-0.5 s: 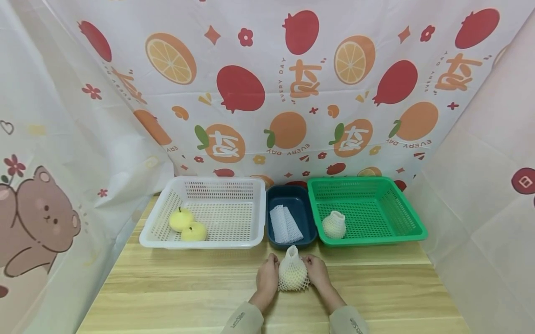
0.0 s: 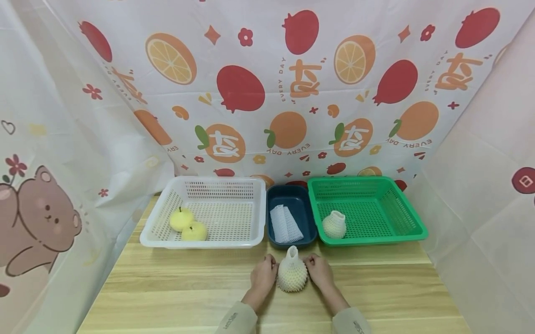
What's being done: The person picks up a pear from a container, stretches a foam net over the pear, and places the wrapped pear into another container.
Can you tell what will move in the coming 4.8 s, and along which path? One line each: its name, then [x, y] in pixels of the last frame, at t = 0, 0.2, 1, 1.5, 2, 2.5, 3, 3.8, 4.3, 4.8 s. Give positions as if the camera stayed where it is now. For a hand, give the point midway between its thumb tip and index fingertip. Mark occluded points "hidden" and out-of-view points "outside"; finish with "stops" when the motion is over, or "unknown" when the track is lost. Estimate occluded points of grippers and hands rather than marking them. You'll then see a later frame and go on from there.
yellow pear in white foam net: [293, 274] [293, 274] [292, 266] [284, 237] [287, 233] [285, 229] [285, 231] [284, 232] [283, 230] [288, 230]
left hand: [262, 266] [262, 266] [277, 264] [267, 233] [270, 225] [269, 227] [268, 224] stops
right hand: [292, 263] [293, 263] [290, 258] [284, 240] [276, 237] [276, 235] [276, 238] [278, 237] [279, 233] [280, 231]

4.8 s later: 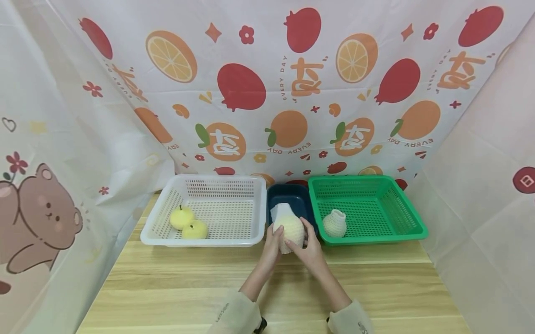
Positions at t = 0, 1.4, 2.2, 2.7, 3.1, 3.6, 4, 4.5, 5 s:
yellow pear in white foam net: [288, 229] [295, 233] [294, 236] [289, 233] [287, 233] [290, 234] [294, 236] [296, 239] [297, 241]
left hand: [265, 225] [274, 229] [275, 233] [272, 228] [273, 229] [271, 228] [270, 232] [270, 237] [275, 238]

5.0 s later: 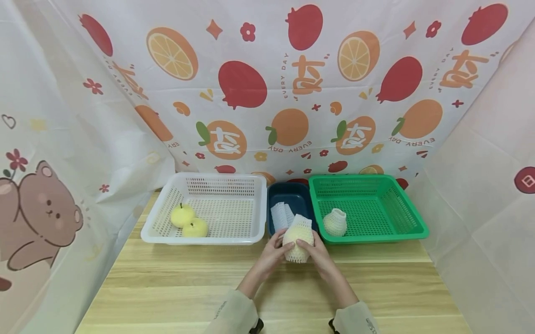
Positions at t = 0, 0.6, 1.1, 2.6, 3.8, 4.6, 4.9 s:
yellow pear in white foam net: [298, 239] [299, 237] [304, 236] [353, 220] [366, 209] [360, 213] [357, 216]
left hand: [275, 237] [274, 234] [274, 232] [309, 233] stops
right hand: [288, 234] [289, 234] [294, 232] [345, 219] [357, 207] [349, 212] [346, 213]

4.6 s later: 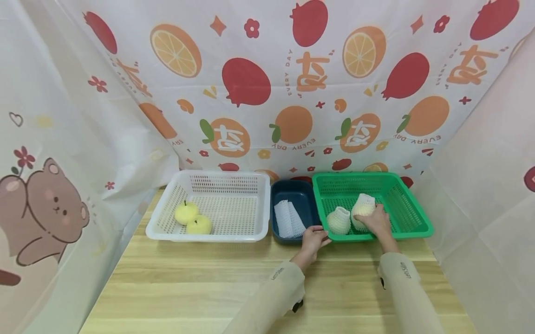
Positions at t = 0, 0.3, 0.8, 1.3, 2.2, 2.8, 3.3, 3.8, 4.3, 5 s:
yellow pear in white foam net: [364, 212] [361, 214] [359, 214] [362, 218] [361, 219] [363, 224] [363, 224] [363, 224] [363, 223] [360, 219]
right hand: [353, 210] [350, 211] [346, 214] [347, 217] [346, 218] [350, 211] [348, 215] [348, 215] [345, 214] [356, 203]

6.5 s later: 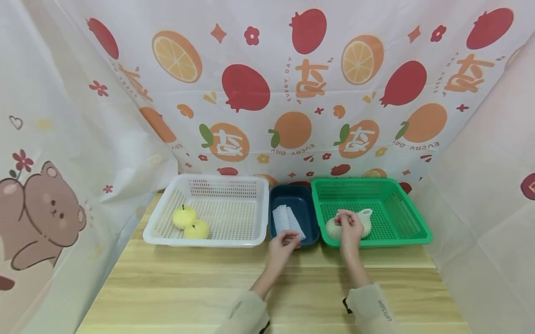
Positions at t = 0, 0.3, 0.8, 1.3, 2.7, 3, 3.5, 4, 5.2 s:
yellow pear: [197, 230] [197, 230] [197, 230] [199, 230] [203, 228] [204, 226] [213, 218] [230, 217] [269, 228]
left hand: [283, 238] [223, 232] [171, 225] [179, 227] [190, 224] [191, 219] [201, 211] [218, 213] [256, 227]
right hand: [327, 212] [288, 222] [253, 239] [248, 237] [247, 237] [247, 237] [247, 236] [251, 232] [255, 228]

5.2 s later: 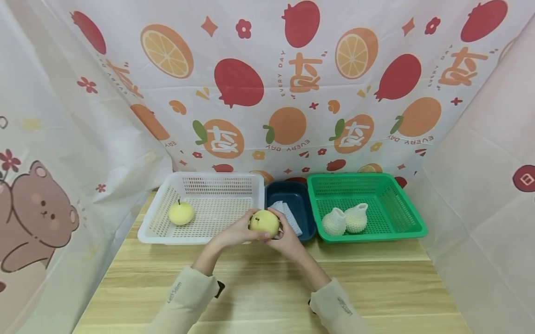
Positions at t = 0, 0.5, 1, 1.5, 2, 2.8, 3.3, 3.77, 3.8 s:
yellow pear: [264, 225] [275, 230] [279, 241] [281, 249] [287, 255] [290, 265] stops
left hand: [251, 224] [257, 232] [263, 241] [267, 250] [273, 257] [274, 268] stops
right hand: [251, 224] [261, 229] [266, 239] [269, 247] [272, 254] [276, 266] stops

